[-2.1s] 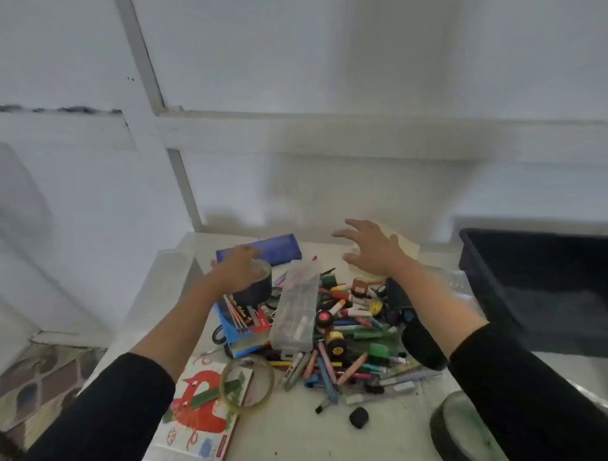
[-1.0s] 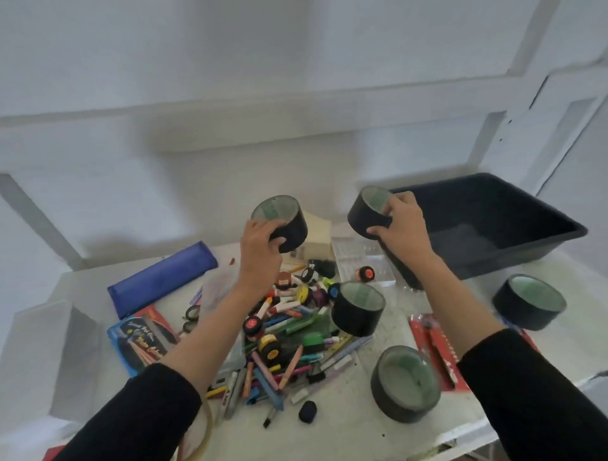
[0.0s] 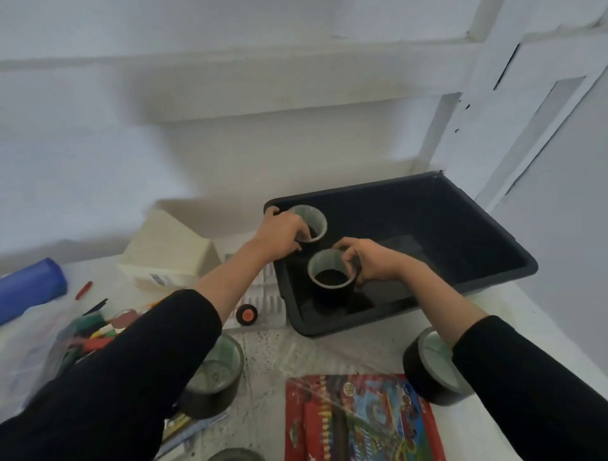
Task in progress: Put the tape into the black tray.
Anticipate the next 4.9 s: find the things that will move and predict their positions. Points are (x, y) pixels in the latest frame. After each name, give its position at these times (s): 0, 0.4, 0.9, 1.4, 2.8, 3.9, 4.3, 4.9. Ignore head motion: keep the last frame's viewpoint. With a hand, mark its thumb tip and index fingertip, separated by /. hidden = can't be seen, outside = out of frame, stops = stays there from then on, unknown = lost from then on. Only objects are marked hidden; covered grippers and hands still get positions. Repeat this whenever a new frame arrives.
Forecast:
black tape roll: (332, 277) (320, 275) stops
black tape roll: (211, 376) (211, 376) (211, 376) (215, 369) (339, 217) (344, 225) stops
black tape roll: (236, 456) (236, 456) (236, 456) (236, 456) (407, 244) (363, 262) stops
left hand: (299, 241)/(310, 233) (291, 236)/(303, 238) (283, 262)/(303, 249) (231, 380)/(238, 317) (363, 239)/(345, 199) (325, 241)/(346, 213) (289, 270)/(305, 235) outside/(120, 434)
right hand: (357, 287)/(356, 277) (333, 298)/(331, 277) (323, 261)/(319, 249) (290, 364)/(286, 362) (390, 270)/(416, 208) (378, 281)/(364, 233) (362, 257)/(355, 229) (178, 449)/(164, 427)

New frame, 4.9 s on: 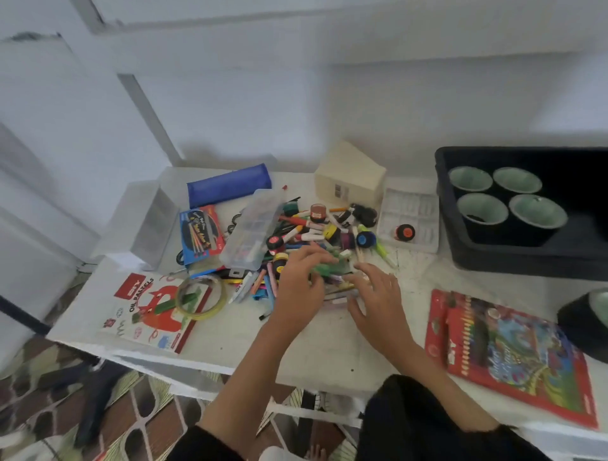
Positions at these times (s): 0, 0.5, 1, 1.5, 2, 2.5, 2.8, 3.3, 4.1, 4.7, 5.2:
black tape roll: (586, 323) (586, 323) (586, 323) (603, 322) outside outside (605, 178) (567, 187) stops
thin yellowish clear tape roll: (200, 296) (202, 295) (265, 266) (514, 256) (589, 212) outside (584, 230) stops
left hand: (312, 275)/(334, 261) (211, 317)/(211, 301) (265, 288)/(269, 276) (509, 281)/(513, 267) (590, 237)/(590, 222) outside (567, 230)/(562, 234) (566, 238)/(555, 235) (577, 242)/(568, 233) (540, 206)/(568, 205) (405, 252)/(426, 247)
right hand: (352, 295)/(346, 277) (340, 317)/(336, 289) (394, 296)/(387, 275) (589, 337)/outside outside outside outside (579, 187)/(571, 183) outside/(602, 182) outside (470, 262)/(458, 262)

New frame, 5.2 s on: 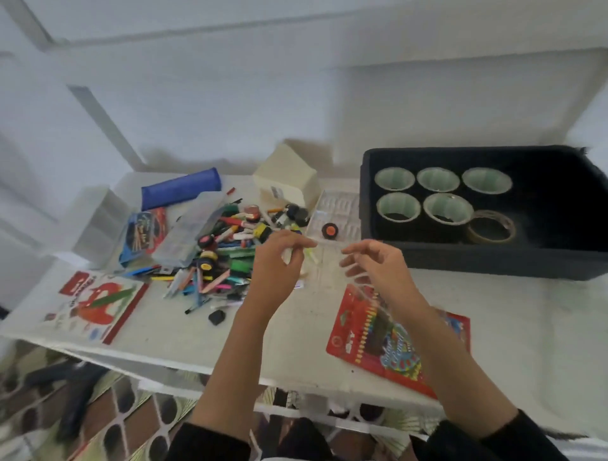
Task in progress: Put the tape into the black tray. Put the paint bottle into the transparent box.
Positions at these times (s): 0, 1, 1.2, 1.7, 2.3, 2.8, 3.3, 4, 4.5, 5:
long transparent plastic box: (190, 228) (192, 220) (184, 215) (222, 300) (235, 339) (215, 331) (197, 331) (185, 337) stops
green paint bottle: (241, 269) (241, 269) (241, 269) (241, 269) (241, 269) (241, 269) (218, 269) (156, 336) (153, 339) (150, 338)
left hand: (298, 248)/(315, 242) (138, 243)/(129, 223) (98, 240)/(117, 236) (132, 276)/(150, 301) (152, 364)/(181, 311) (160, 353)/(176, 308) (148, 354)/(172, 301) stops
right hand: (357, 256)/(343, 256) (211, 272)/(192, 269) (201, 261)/(194, 242) (236, 281)/(242, 264) (273, 336)/(275, 326) (237, 283)/(248, 258) (217, 276)/(225, 259) (162, 328)/(158, 323) (159, 329)/(159, 327) (172, 285)/(173, 282)

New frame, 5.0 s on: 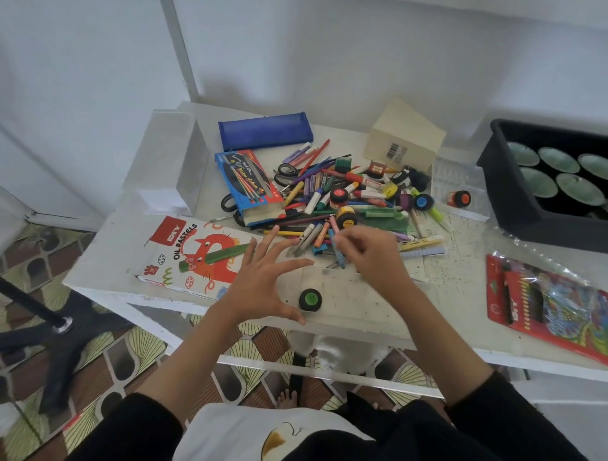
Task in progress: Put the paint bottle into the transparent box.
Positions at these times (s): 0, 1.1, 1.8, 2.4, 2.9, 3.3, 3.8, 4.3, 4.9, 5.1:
ochre yellow paint bottle: (347, 218) (324, 262) (312, 276) stops
red paint bottle: (338, 197) (338, 197) (338, 197) (338, 197) (343, 196) (340, 279) (333, 301) stops
right hand: (336, 241)/(332, 238) (322, 271)/(313, 255) (313, 281)/(301, 264) (337, 199)/(342, 174) (333, 204)/(334, 184) (335, 289)/(326, 272) (327, 301)/(324, 291) (370, 210)/(371, 209) (402, 195)/(393, 180) (396, 206)/(404, 181)

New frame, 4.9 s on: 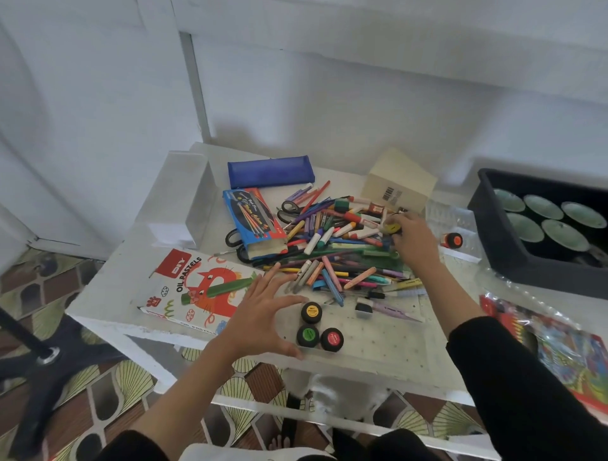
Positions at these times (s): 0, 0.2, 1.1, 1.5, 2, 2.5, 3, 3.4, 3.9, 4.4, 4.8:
lemon yellow paint bottle: (391, 228) (397, 236) (337, 316) stops
blue paint bottle: hidden hidden hidden hidden (414, 243) (421, 241) (372, 302) (355, 340) stops
right hand: (397, 235)/(389, 221) (392, 246)/(399, 223) (337, 324)/(320, 303) (335, 322)/(322, 306) (418, 250)/(410, 237) (421, 249)/(422, 233) (371, 314)/(364, 293) (362, 349)/(345, 330) (356, 331)/(350, 325) (450, 250)/(449, 238) (453, 241)/(442, 230)

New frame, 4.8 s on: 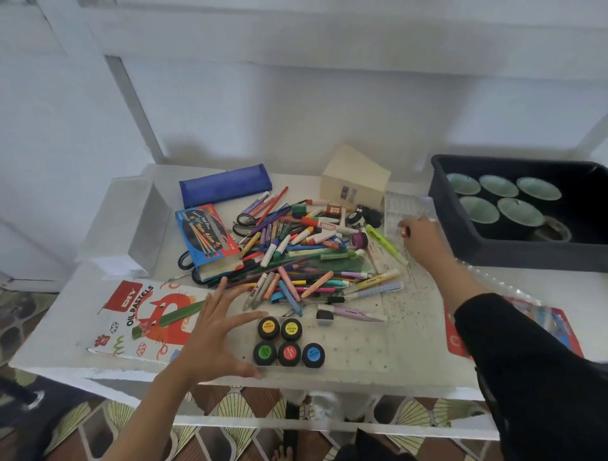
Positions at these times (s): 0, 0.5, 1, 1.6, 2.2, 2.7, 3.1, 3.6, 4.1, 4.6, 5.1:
orange paint bottle: (406, 230) (366, 268) (323, 329) (312, 331) stops
purple paint bottle: (359, 240) (359, 240) (359, 240) (359, 240) (359, 239) (363, 236) (364, 282) (339, 349) (337, 357) stops
right hand: (412, 232)/(401, 222) (363, 283)/(358, 261) (328, 338)/(309, 322) (324, 338)/(301, 315) (362, 240)/(352, 228) (359, 241)/(361, 224) (357, 286)/(355, 270) (333, 359)/(328, 342) (331, 354)/(337, 348) (337, 301)/(339, 308) (357, 225)/(345, 209)

